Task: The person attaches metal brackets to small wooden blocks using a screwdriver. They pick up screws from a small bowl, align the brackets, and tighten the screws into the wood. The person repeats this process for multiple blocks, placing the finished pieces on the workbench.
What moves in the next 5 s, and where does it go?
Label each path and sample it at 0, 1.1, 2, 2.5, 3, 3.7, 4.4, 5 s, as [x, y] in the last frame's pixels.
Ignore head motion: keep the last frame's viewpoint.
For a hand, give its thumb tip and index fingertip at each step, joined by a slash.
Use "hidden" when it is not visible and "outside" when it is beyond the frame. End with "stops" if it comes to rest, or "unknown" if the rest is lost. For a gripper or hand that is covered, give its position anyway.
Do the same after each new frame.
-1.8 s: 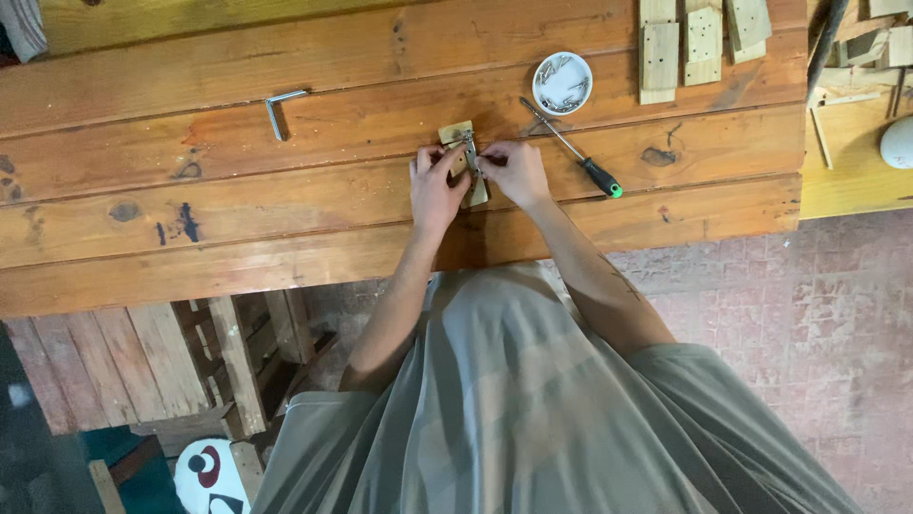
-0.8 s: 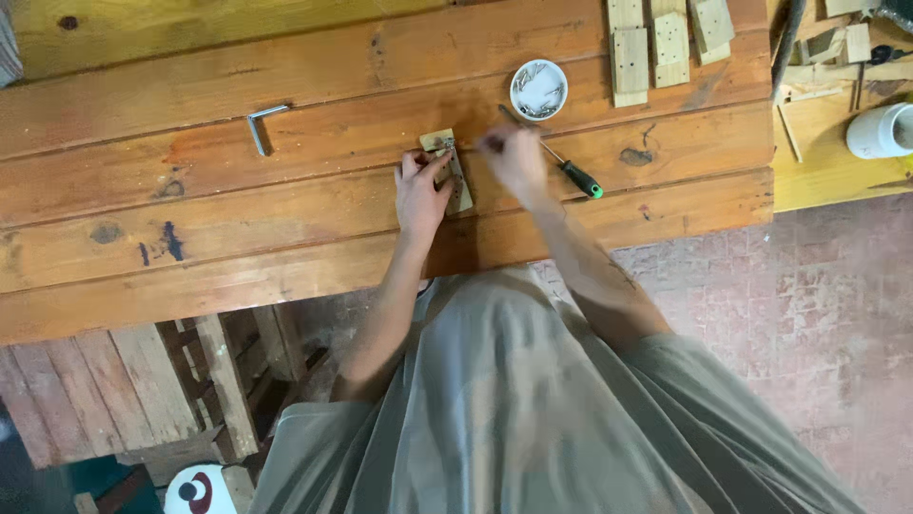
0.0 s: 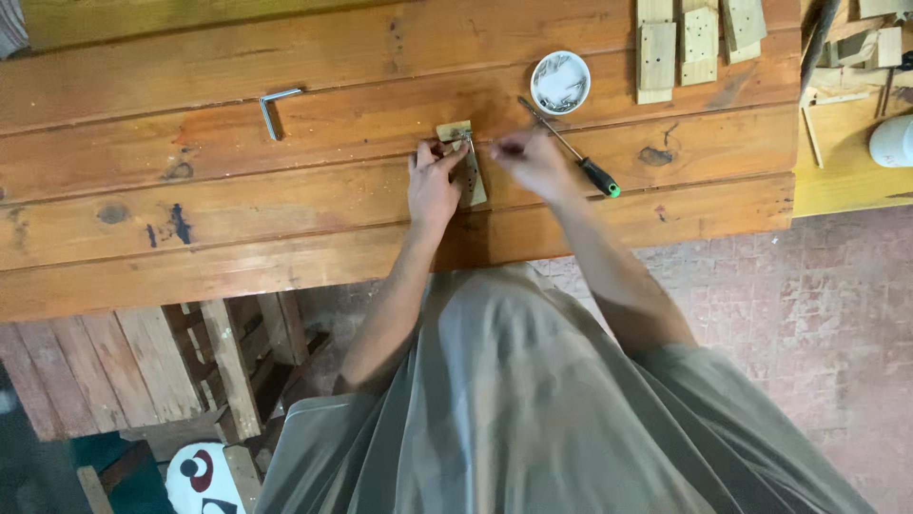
screwdriver with black and green handle: [576, 154] [576, 154] [560, 135] [510, 157] [494, 161] [487, 151] [489, 163] [537, 157]
small metal screw: [488, 151] [476, 165] [473, 164] [470, 165] [471, 167] [471, 164] hidden hidden
left hand: [463, 171]/[467, 147] [474, 174]/[474, 167] [473, 166]/[471, 162] [471, 169]/[471, 164] [473, 169]/[470, 165] [472, 170]/[468, 166] [474, 172]/[467, 166] [472, 171]/[461, 173]
right hand: [499, 146]/[494, 145] [476, 167]/[481, 164] [547, 136]/[567, 119] [503, 156]/[521, 141] [492, 163]/[501, 132] [490, 155]/[482, 132] [469, 159]/[503, 158] [436, 145]/[504, 159]

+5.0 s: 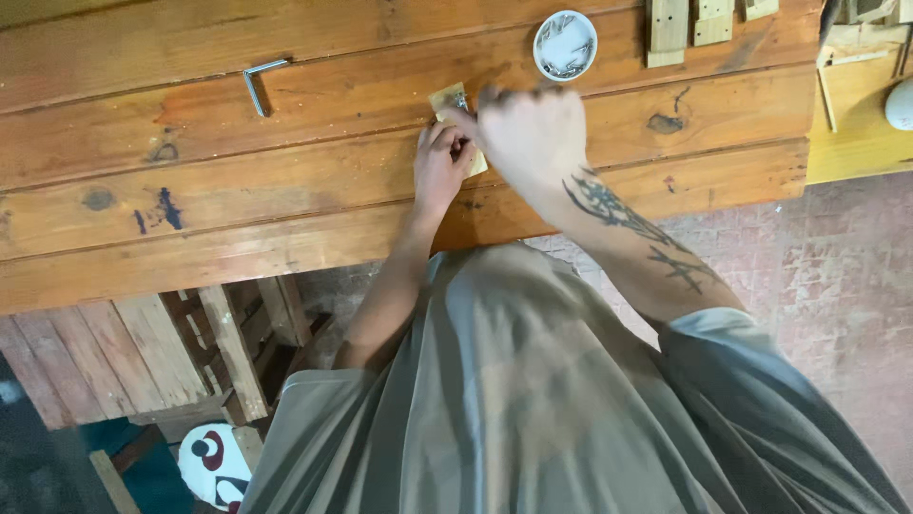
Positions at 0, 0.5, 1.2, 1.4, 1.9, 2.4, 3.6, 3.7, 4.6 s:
screwdriver with black and green handle: [545, 123] [576, 119] [555, 106] stops
left hand: [474, 141]/[462, 143] [478, 141]/[474, 132] [480, 144]/[474, 134] [479, 144]/[473, 125] [481, 144]/[474, 124] [482, 144]/[475, 125] [479, 145]/[471, 134] [480, 145]/[471, 136] [470, 126]/[467, 110]
right hand: [435, 111]/[510, 124] [596, 133]/[606, 118] [549, 33]/[545, 30] [552, 40]/[550, 32] [562, 44]/[552, 35] [564, 25]/[562, 25] [480, 115]/[476, 110] [476, 115]/[472, 109] [470, 113]/[490, 100]

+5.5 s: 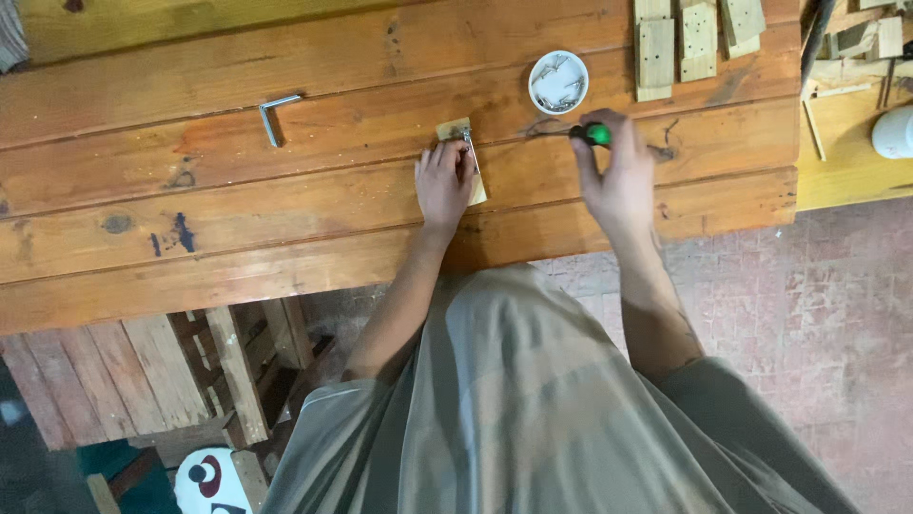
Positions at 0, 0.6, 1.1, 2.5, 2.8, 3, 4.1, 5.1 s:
screwdriver with black and green handle: [573, 133] [501, 139] [488, 133] [469, 132] [471, 112] [487, 116] [562, 137] [562, 137]
L-shaped wooden block assembly with bracket: [464, 158] [462, 159] [464, 158] [462, 161] [466, 162] [465, 162] [466, 159] [374, 149]
left hand: [469, 153]/[468, 149] [468, 154]/[465, 150] [467, 155]/[462, 154] [464, 156]/[460, 153] [466, 159]/[457, 157] [465, 159]/[459, 153] [462, 148]/[439, 112] [360, 127]/[353, 145]
right hand: [572, 142]/[587, 123] [492, 141]/[511, 122] [471, 134]/[503, 120] [458, 134]/[475, 121] [444, 130]/[473, 114] [475, 150]/[475, 132] [472, 193]/[508, 163] [408, 159]/[403, 149]

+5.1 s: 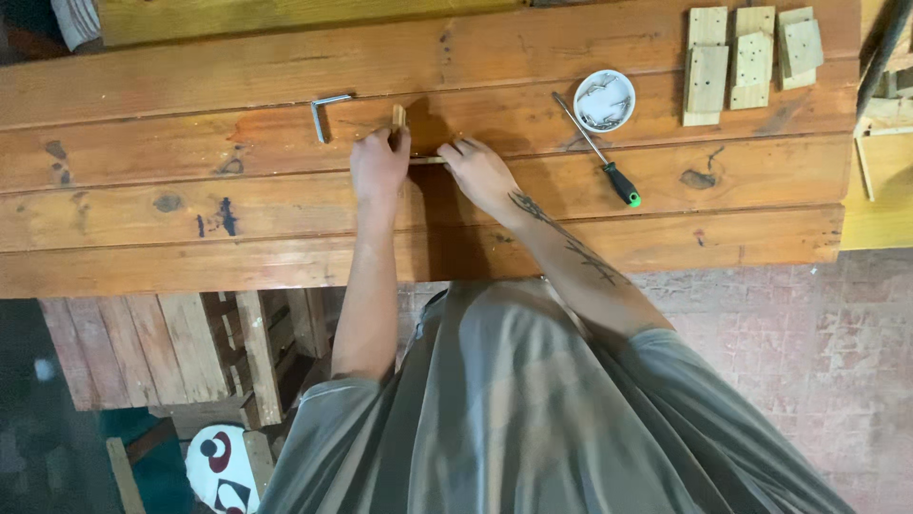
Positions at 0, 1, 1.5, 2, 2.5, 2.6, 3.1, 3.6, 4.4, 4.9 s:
small drilled wooden block: [706, 79] [706, 79] [706, 79] [706, 79] [706, 79] [717, 76] [563, 183] [534, 192] [515, 186] [515, 186]
metal L-bracket: [322, 109] [322, 109] [322, 109] [322, 109] [322, 109] [322, 109] [322, 109] [322, 109] [308, 118] [458, 173]
left hand: [404, 130]/[395, 146] [375, 133]/[380, 157] [383, 140]/[384, 164] [455, 203]/[449, 221] [660, 147]/[649, 152] [670, 136]/[663, 139] [525, 200]/[517, 178] [445, 199]/[448, 203] [305, 150]/[297, 134] [450, 196]/[450, 179]
right hand: [447, 164]/[444, 154] [446, 169]/[446, 138] [445, 169]/[447, 137] [553, 179]/[572, 158] [685, 105]/[725, 95] [696, 105]/[729, 101] [574, 203]/[583, 177] [503, 174]/[509, 158] [329, 105]/[327, 103] [466, 170]/[468, 163]

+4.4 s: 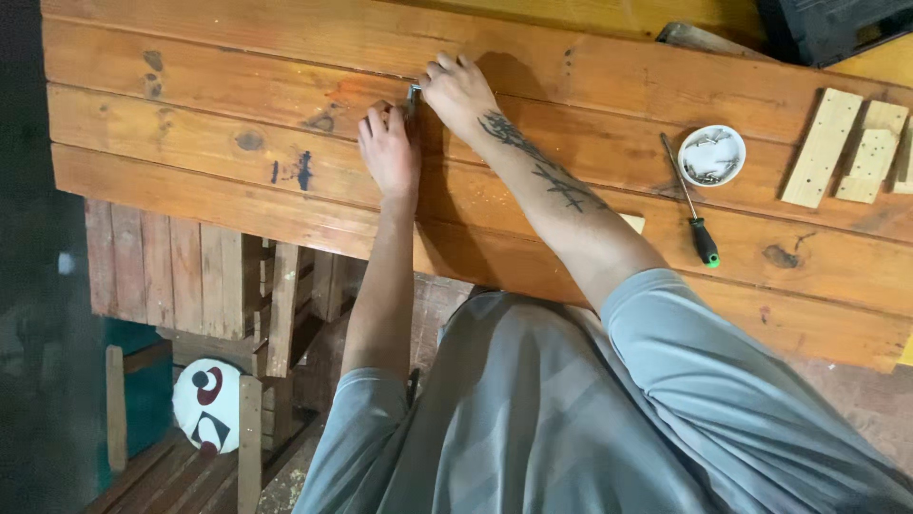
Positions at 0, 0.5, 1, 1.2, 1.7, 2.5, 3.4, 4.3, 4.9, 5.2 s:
metal L-bracket: [414, 97] [552, 193] [592, 235] [593, 228] [607, 204] [608, 205] [610, 200] stops
left hand: [403, 129]/[401, 111] [534, 211]/[541, 195] [576, 245]/[587, 229] [583, 233]/[594, 211] [601, 216]/[601, 197] [602, 220]/[608, 194] [604, 209]/[611, 193] stops
right hand: [437, 90]/[435, 87] [567, 194]/[569, 187] [609, 239]/[609, 234] [610, 237]/[615, 227] [613, 211]/[618, 203] [613, 216]/[618, 208] [612, 214]/[619, 204] [715, 166]/[716, 158] [608, 225]/[604, 218] [608, 223]/[606, 216]

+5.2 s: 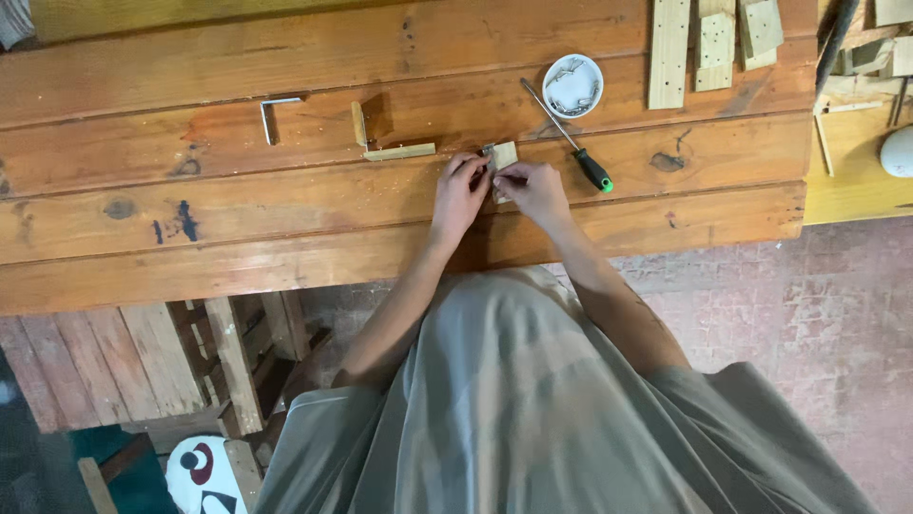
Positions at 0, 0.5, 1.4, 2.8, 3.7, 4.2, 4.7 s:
screwdriver with black and green handle: [572, 143] [572, 143] [542, 171] [520, 171] [530, 177] [520, 170] [527, 177]
left hand: [489, 173]/[488, 159] [495, 188]/[495, 178] stops
right hand: [498, 183]/[495, 176] [497, 182]/[501, 177] [536, 169]/[559, 144] [523, 183]/[525, 166] [534, 191]/[544, 180] [522, 172]/[534, 162] [531, 175]/[557, 176]

